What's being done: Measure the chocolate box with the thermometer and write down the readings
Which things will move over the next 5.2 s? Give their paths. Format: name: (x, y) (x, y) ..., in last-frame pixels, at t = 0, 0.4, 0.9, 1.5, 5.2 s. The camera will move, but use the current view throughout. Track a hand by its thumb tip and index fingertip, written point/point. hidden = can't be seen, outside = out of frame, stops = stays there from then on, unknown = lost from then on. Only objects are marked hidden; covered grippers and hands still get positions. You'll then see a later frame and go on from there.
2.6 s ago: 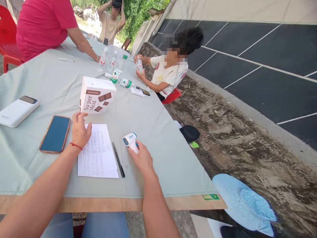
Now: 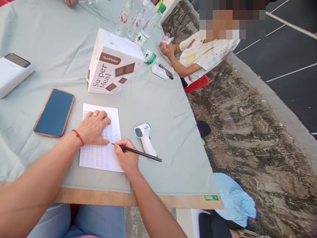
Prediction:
white Super Meal chocolate box: (113, 64) (113, 64) (113, 64) (113, 64) (121, 89)
white and blue infrared thermometer: (145, 138) (145, 138) (145, 138) (145, 138) (130, 124)
black pen: (137, 152) (138, 152) (139, 152) (140, 152) (138, 166)
left hand: (107, 141)/(108, 125) (107, 142)/(108, 125) (107, 141)/(108, 125) (107, 141)/(108, 125) (107, 104)/(97, 85)
right hand: (116, 145)/(116, 147) (116, 146)/(116, 148) (118, 145)/(118, 147) (119, 145)/(119, 146) (123, 129)/(117, 132)

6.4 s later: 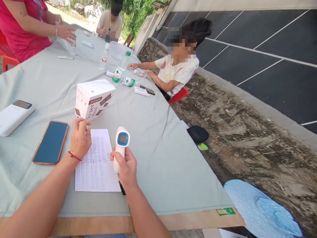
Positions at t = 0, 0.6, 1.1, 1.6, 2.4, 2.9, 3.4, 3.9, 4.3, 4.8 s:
white and blue infrared thermometer: (121, 146) (123, 144) (123, 142) (128, 143) (125, 147) stops
black pen: (121, 186) (121, 186) (121, 186) (121, 186) (125, 169) (129, 169) (128, 172) stops
left hand: (87, 130)/(90, 127) (92, 133)/(88, 119) (93, 132)/(93, 124) (94, 137)/(93, 134) (98, 144)/(98, 140) (103, 163)/(105, 146) stops
right hand: (115, 152)/(114, 153) (116, 151)/(116, 153) (118, 149)/(120, 145) (123, 152)/(128, 148) (121, 157)/(123, 153) (116, 164)/(113, 161) (112, 167)/(113, 170) stops

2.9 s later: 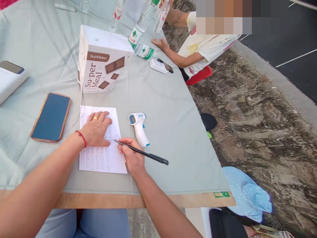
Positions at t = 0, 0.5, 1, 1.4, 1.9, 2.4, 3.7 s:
right hand: (122, 145)/(118, 142) (117, 148)/(118, 151) (116, 149)/(117, 152) (117, 148)/(117, 151) (118, 148)/(119, 152) (118, 148)/(119, 151) (121, 146)/(120, 150)

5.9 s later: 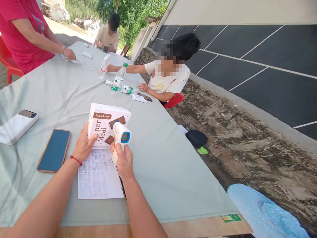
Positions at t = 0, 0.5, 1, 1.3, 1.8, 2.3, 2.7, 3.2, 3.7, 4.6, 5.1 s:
white Super Meal chocolate box: hidden (108, 127) (109, 127) (109, 127) (97, 114) (102, 111) stops
white and blue infrared thermometer: (120, 138) (120, 138) (121, 139) (121, 142) (133, 145) (132, 146) (129, 148) (130, 152) stops
black pen: (122, 186) (122, 186) (122, 186) (122, 186) (122, 186) (122, 186) (122, 186) (129, 175) (135, 169) (119, 163) (118, 163)
white paper record sheet: (100, 171) (100, 171) (100, 171) (100, 171) (100, 171) (100, 171) (100, 171) (102, 165) (99, 154) stops
right hand: (117, 144)/(113, 151) (116, 144)/(111, 147) (117, 145)/(113, 152) (118, 149)/(114, 153) (127, 150)/(125, 151) (127, 151)/(126, 146) (126, 156)/(130, 150) (122, 168)/(120, 164) (124, 159)/(118, 155) (111, 161)/(111, 164) (110, 162)/(111, 164)

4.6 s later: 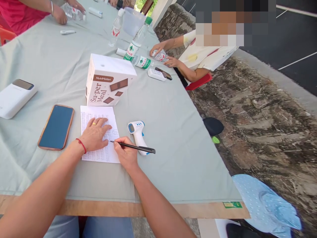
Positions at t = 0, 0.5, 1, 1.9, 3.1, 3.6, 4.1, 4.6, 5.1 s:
white and blue infrared thermometer: (138, 135) (138, 135) (138, 135) (138, 135) (138, 135) (138, 135) (138, 135) (138, 135) (139, 125)
black pen: (133, 147) (132, 147) (133, 146) (134, 146) (136, 146) (135, 146) (126, 151) (124, 150) (126, 147)
left hand: (106, 140)/(111, 130) (106, 140)/(110, 129) (106, 140)/(110, 129) (105, 140)/(110, 130) (106, 140)/(110, 129) (106, 140)/(110, 129) (104, 140)/(110, 129) (102, 126)/(98, 117) (102, 125)/(100, 115)
right hand: (115, 142)/(115, 144) (115, 142)/(115, 145) (116, 143)/(115, 145) (117, 142)/(117, 144) (118, 142)/(118, 143) (118, 142)/(117, 144) (125, 142)/(117, 131) (125, 141)/(117, 130) (135, 139)/(126, 131)

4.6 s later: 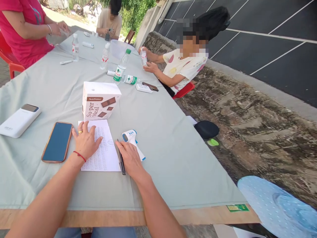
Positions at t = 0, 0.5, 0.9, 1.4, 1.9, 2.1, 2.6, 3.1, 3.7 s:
white Super Meal chocolate box: (100, 101) (100, 101) (101, 100) (112, 115) (111, 118) (111, 119) (113, 120) (114, 117) (113, 116)
white and blue infrared thermometer: (132, 139) (130, 135) (131, 139) (131, 145) (118, 144) (119, 146) (87, 154) (125, 145) (120, 140)
white paper record sheet: (98, 146) (102, 148) (102, 154) stops
left hand: (100, 138)/(96, 130) (99, 138)/(97, 129) (96, 113)/(86, 99) (102, 121)/(98, 117) (105, 127)/(96, 119) (106, 129)/(96, 121) (106, 128)/(95, 119) (105, 125)/(97, 117) (105, 124)/(96, 116)
right hand: (121, 151)/(113, 141) (130, 148)/(122, 141) (130, 147)/(134, 139) (124, 151)/(121, 151) (114, 147)/(112, 147) (115, 151)/(114, 145) (90, 172)/(97, 178) (122, 149)/(116, 145) (115, 146)/(112, 145)

